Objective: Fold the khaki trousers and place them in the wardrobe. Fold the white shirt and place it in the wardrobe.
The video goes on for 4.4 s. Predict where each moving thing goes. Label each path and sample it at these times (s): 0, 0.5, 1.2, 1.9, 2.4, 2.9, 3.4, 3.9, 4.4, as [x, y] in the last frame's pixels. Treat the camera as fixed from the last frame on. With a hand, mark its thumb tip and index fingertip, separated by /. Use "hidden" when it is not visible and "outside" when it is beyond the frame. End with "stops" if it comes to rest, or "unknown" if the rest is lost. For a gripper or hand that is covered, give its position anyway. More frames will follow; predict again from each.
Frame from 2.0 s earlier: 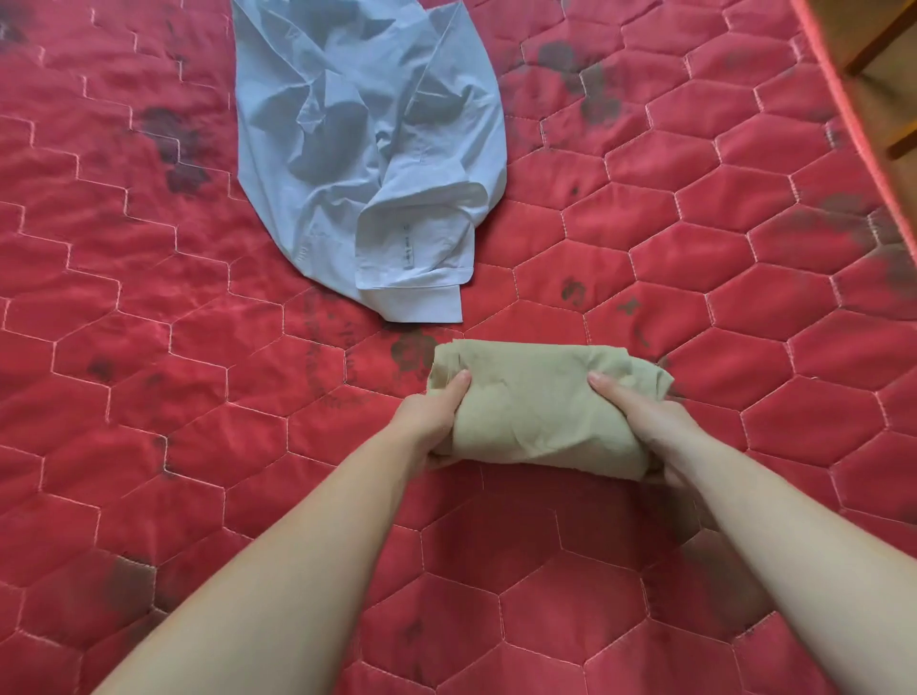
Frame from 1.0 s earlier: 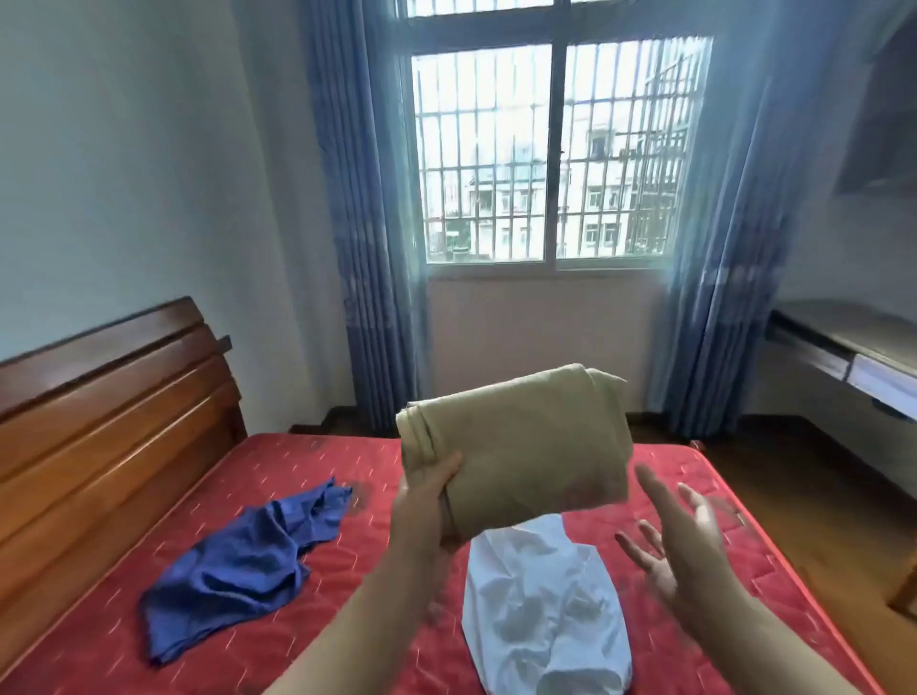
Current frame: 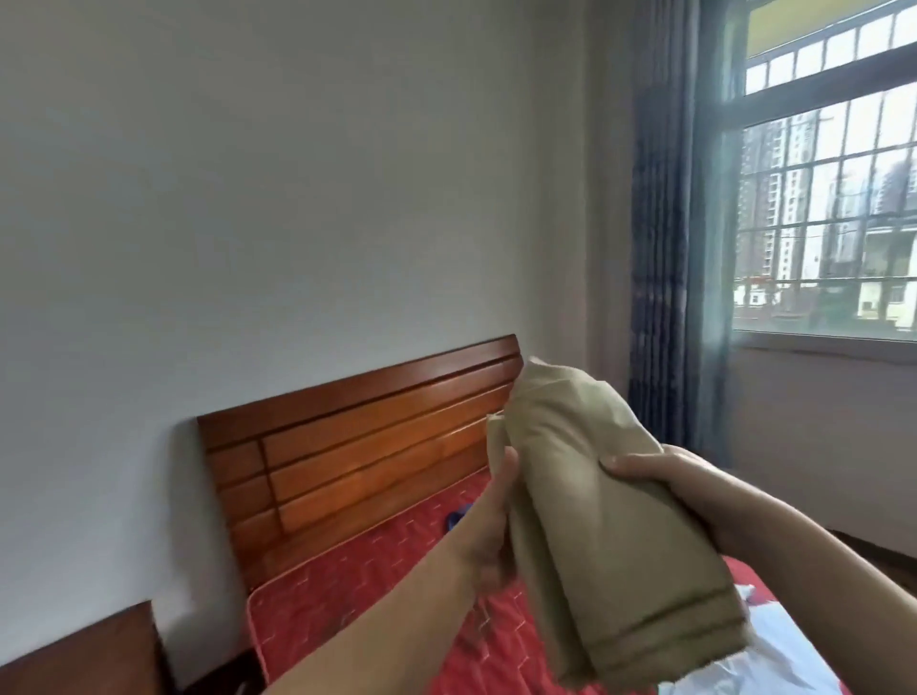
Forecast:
khaki trousers: [609, 530] [141, 610] outside outside outside outside outside outside hidden
left hand: [532, 457]/[581, 475] [71, 563]/[117, 562] outside outside outside outside outside outside outside
right hand: [603, 478]/[588, 471] [124, 583]/[164, 580] outside outside outside outside outside outside outside

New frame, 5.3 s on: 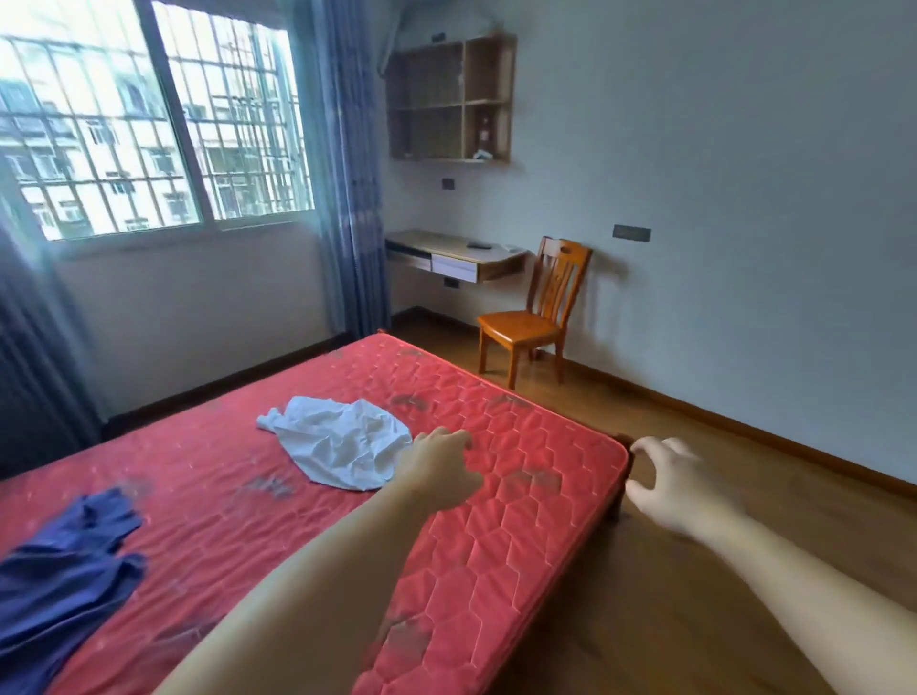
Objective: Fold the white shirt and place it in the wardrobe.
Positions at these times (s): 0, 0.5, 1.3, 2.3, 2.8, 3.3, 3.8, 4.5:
white shirt: [341, 441] [341, 441] [341, 441] [355, 455] [366, 460] [371, 435] [377, 355] [365, 352]
left hand: [479, 473]/[473, 446] [430, 425]/[421, 412] [405, 384]/[390, 381] [396, 467]/[385, 482] [407, 482]/[406, 484] [379, 453]/[377, 454] [342, 251]/[338, 264] [368, 221]/[359, 221]
right hand: [624, 473]/[628, 442] [550, 409]/[553, 391] [471, 363]/[463, 356] [406, 449]/[397, 448] [415, 451]/[411, 452] [428, 412]/[429, 412] [400, 251]/[409, 257] [399, 255]/[403, 263]

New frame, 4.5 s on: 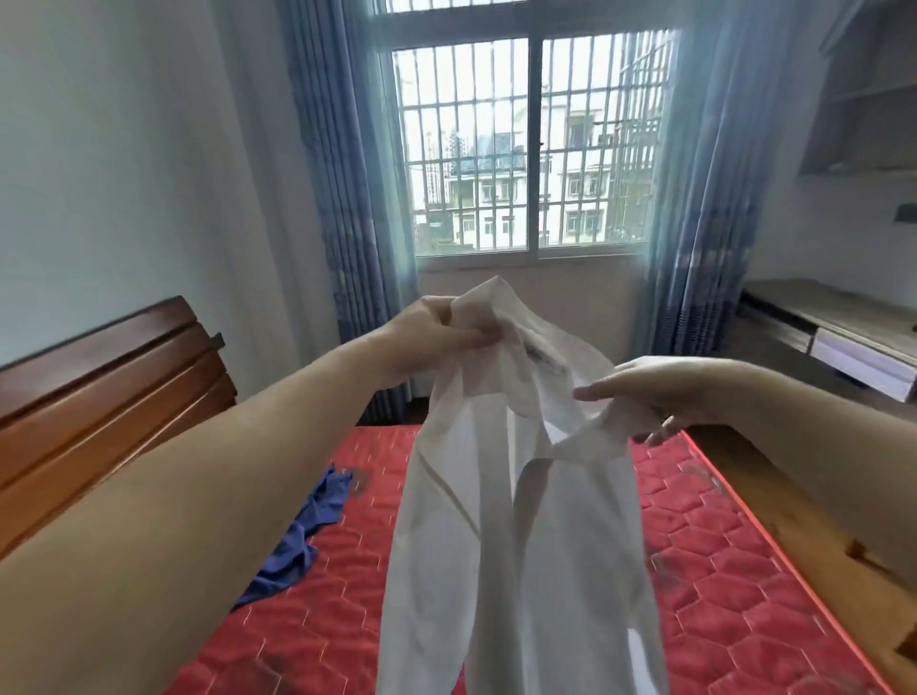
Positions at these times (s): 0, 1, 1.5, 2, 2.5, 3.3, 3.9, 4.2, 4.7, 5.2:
white shirt: [523, 509] [515, 457] [514, 500] [486, 499] [527, 495] [522, 520] [534, 439] [545, 444] [607, 542] [593, 616]
left hand: [504, 336]/[498, 330] [428, 328]/[425, 319] [446, 337]/[415, 358] [455, 402]/[452, 362] [431, 364]/[405, 385] [451, 376]/[458, 377] [458, 378]/[470, 363] [474, 356]/[464, 362] [541, 429]/[550, 431] [543, 508]/[535, 491]
right hand: [577, 405]/[594, 416] [603, 211]/[604, 228] [606, 347]/[606, 349] [589, 387]/[604, 394] [596, 331]/[617, 342] [628, 384]/[615, 395] [626, 374]/[606, 360] [617, 372]/[634, 375] [679, 443]/[685, 451] [618, 509]/[620, 506]

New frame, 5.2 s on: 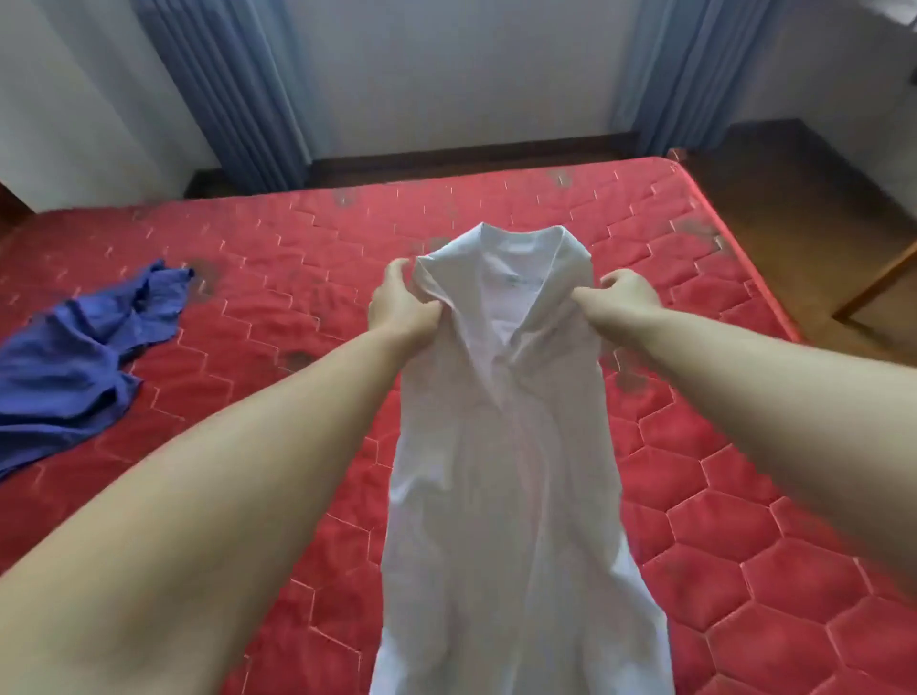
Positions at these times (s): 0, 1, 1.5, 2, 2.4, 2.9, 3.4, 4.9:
white shirt: [513, 480] [493, 566] [493, 566] [471, 578] [460, 580] [458, 582] [478, 565] [474, 471]
left hand: [436, 307]/[425, 275] [442, 635]/[431, 576] [409, 684]/[402, 613] outside/[313, 666] outside outside [331, 621]/[324, 607] [335, 417]/[342, 429]
right hand: [580, 299]/[585, 292] [547, 629]/[562, 574] [542, 682]/[549, 613] [421, 650]/[470, 620] outside outside [413, 584]/[421, 590] [389, 371]/[397, 380]

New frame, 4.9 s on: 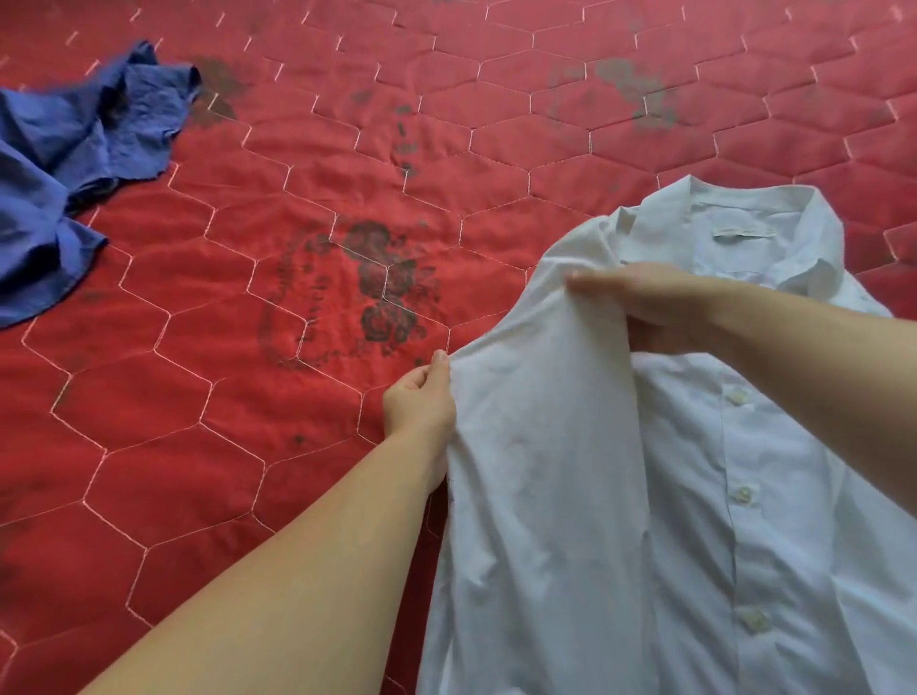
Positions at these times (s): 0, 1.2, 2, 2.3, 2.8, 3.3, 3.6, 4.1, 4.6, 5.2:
white shirt: [702, 487] [752, 632] [831, 582] [810, 573] [813, 554] [827, 543] [800, 542] [763, 517] [758, 616] outside
left hand: [442, 350]/[451, 374] [828, 474]/[772, 424] [873, 361]/[898, 391] [915, 366]/outside outside/[900, 317] [910, 310]/[899, 344] outside/[902, 347] [903, 292]/[889, 349] outside/[887, 401] outside
right hand: [558, 276]/[558, 298] outside outside outside outside outside outside outside outside outside

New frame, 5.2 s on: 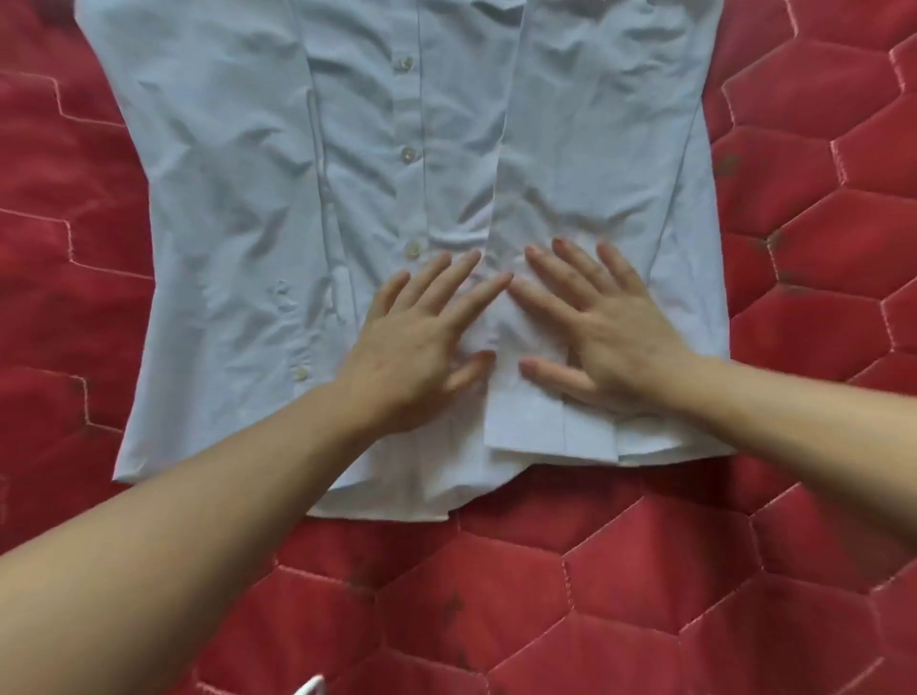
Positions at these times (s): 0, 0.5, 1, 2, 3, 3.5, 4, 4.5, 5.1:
white shirt: [423, 208] [403, 220] [427, 239] [436, 209] [427, 102] [436, 163] [449, 210] [458, 246] [455, 244]
left hand: [491, 354]/[501, 269] [309, 533]/[330, 474] [315, 517]/[356, 482] [358, 168]/[365, 123] outside/[361, 30] outside [379, 139]/[385, 115] [313, 153]/[337, 158] [207, 70]/[230, 100]
right hand: [525, 361]/[516, 282] [634, 464]/[606, 419] [685, 488]/[645, 480] [456, 122]/[452, 92] outside [533, 49]/[540, 13] [560, 54]/[520, 43] [566, 163]/[536, 192] [644, 126]/[625, 127]

